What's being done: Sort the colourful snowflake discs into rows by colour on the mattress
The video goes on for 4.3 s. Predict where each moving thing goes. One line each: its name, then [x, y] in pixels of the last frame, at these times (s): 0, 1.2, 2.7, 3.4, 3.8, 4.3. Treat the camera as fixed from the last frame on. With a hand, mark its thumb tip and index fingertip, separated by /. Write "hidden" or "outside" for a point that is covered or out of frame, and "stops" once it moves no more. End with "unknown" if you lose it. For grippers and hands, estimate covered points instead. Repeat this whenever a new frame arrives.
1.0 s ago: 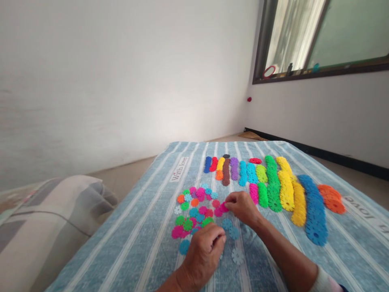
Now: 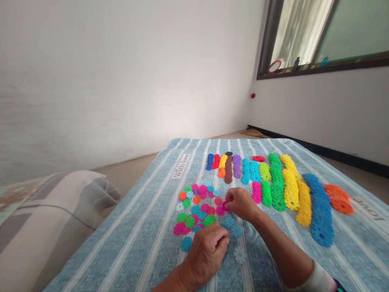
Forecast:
small bunch of pink snowflake discs: [224, 205] [219, 211] [256, 195] [256, 196] stops
right hand: [231, 205]/[228, 205] [224, 210]/[219, 211] [262, 198]/[259, 202] [261, 197]/[256, 198] [262, 196]/[257, 196] [240, 207]/[240, 215]

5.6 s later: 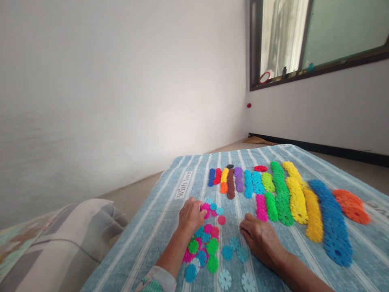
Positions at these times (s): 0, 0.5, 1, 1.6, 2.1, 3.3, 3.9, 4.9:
pink snowflake disc: [205, 208] [204, 208] [205, 206] [206, 206] [207, 206] [242, 212] [263, 214] [263, 222]
left hand: [204, 211]/[203, 212] [204, 211]/[202, 213] [206, 207]/[205, 207] [206, 207]/[206, 208] [207, 206]/[206, 208] [243, 214]/[239, 215] [261, 215]/[264, 214] [209, 206]/[207, 211]
right hand: [244, 228]/[244, 238] [243, 229]/[244, 238] [243, 228]/[244, 238] [243, 228]/[245, 237] [244, 227]/[245, 236] [251, 247]/[250, 253] [247, 251]/[245, 252] [249, 253]/[248, 260]

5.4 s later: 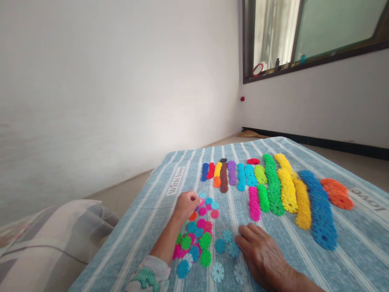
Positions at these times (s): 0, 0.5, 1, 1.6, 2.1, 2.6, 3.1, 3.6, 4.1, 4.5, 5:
small stack of pink snowflake discs: [201, 203] [203, 210] [205, 209] [206, 206] [208, 207] [209, 206] [206, 204] [206, 203] [209, 204] [208, 200] [253, 212]
left hand: [201, 201]/[198, 205] [204, 209]/[201, 208] [205, 213]/[202, 211] [208, 209]/[210, 204] [209, 209]/[215, 208] [209, 211]/[215, 209] [209, 210]/[209, 209] [207, 207]/[207, 208] [210, 204]/[210, 211] [209, 201]/[212, 202] [249, 213]/[252, 215]

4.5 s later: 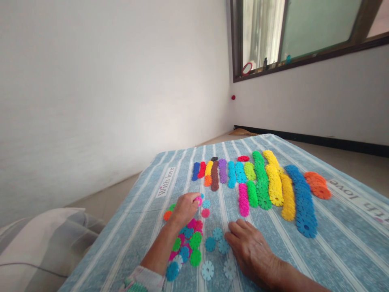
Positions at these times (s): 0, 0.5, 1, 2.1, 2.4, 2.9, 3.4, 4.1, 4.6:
small stack of pink snowflake discs: [199, 200] [242, 210] [245, 217] stops
few pink snowflake discs: hidden hidden [182, 205] [175, 208] [175, 208] [182, 218] [190, 223] [190, 222] [196, 215]
left hand: [199, 201]/[203, 202] [238, 211]/[241, 212] [235, 207]/[239, 204] [182, 210]/[181, 210] [181, 211]/[180, 211] [186, 211]/[182, 212] [190, 227]/[192, 224] [190, 229]/[189, 225] [195, 220]/[196, 220]

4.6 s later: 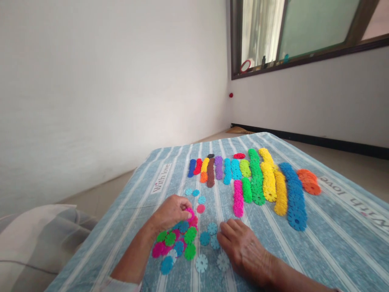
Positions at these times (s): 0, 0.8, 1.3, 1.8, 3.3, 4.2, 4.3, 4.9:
few pink snowflake discs: [190, 211] [238, 210] [240, 215] stops
pale blue snowflake disc: [223, 261] [223, 261] [223, 261] [223, 261] [223, 261] [223, 261] [222, 261] [216, 239]
pale blue snowflake disc: [201, 263] [201, 263] [201, 263] [201, 263] [206, 264] [219, 260] [220, 259] [214, 239]
left hand: [189, 216]/[191, 216] [232, 212]/[235, 214] [234, 213]/[238, 213] [189, 206]/[191, 208] [201, 270]/[200, 267] [217, 268]/[217, 265] [214, 265]/[213, 263] [215, 247]/[213, 250]
right hand: [222, 244]/[223, 250] [218, 255]/[222, 259] [219, 254]/[222, 260] [222, 253]/[223, 264] [231, 231]/[236, 243] stops

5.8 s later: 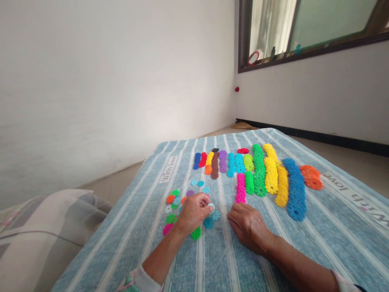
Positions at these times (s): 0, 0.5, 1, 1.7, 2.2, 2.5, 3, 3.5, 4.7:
pale blue snowflake disc: [210, 208] [214, 213] [214, 212] [214, 213] [220, 219] hidden hidden hidden hidden
purple snowflake disc: [190, 193] [190, 193] [190, 193] [190, 193] [190, 193] [190, 193] [190, 193] [188, 192] [221, 170]
left hand: [212, 208]/[209, 207] [215, 218]/[217, 216] [216, 218]/[214, 220] [217, 221]/[219, 220] [217, 223]/[218, 229] [221, 229]/[225, 234] [243, 254]/[241, 249] [242, 239]/[245, 234] [235, 233]/[238, 237]
right hand: [231, 218]/[235, 226] [231, 218]/[234, 227] [231, 218]/[234, 226] [230, 220]/[232, 227] [231, 223]/[231, 232] [233, 224]/[234, 234] [221, 199]/[220, 203] [189, 196]/[190, 192] [225, 168]/[221, 170]

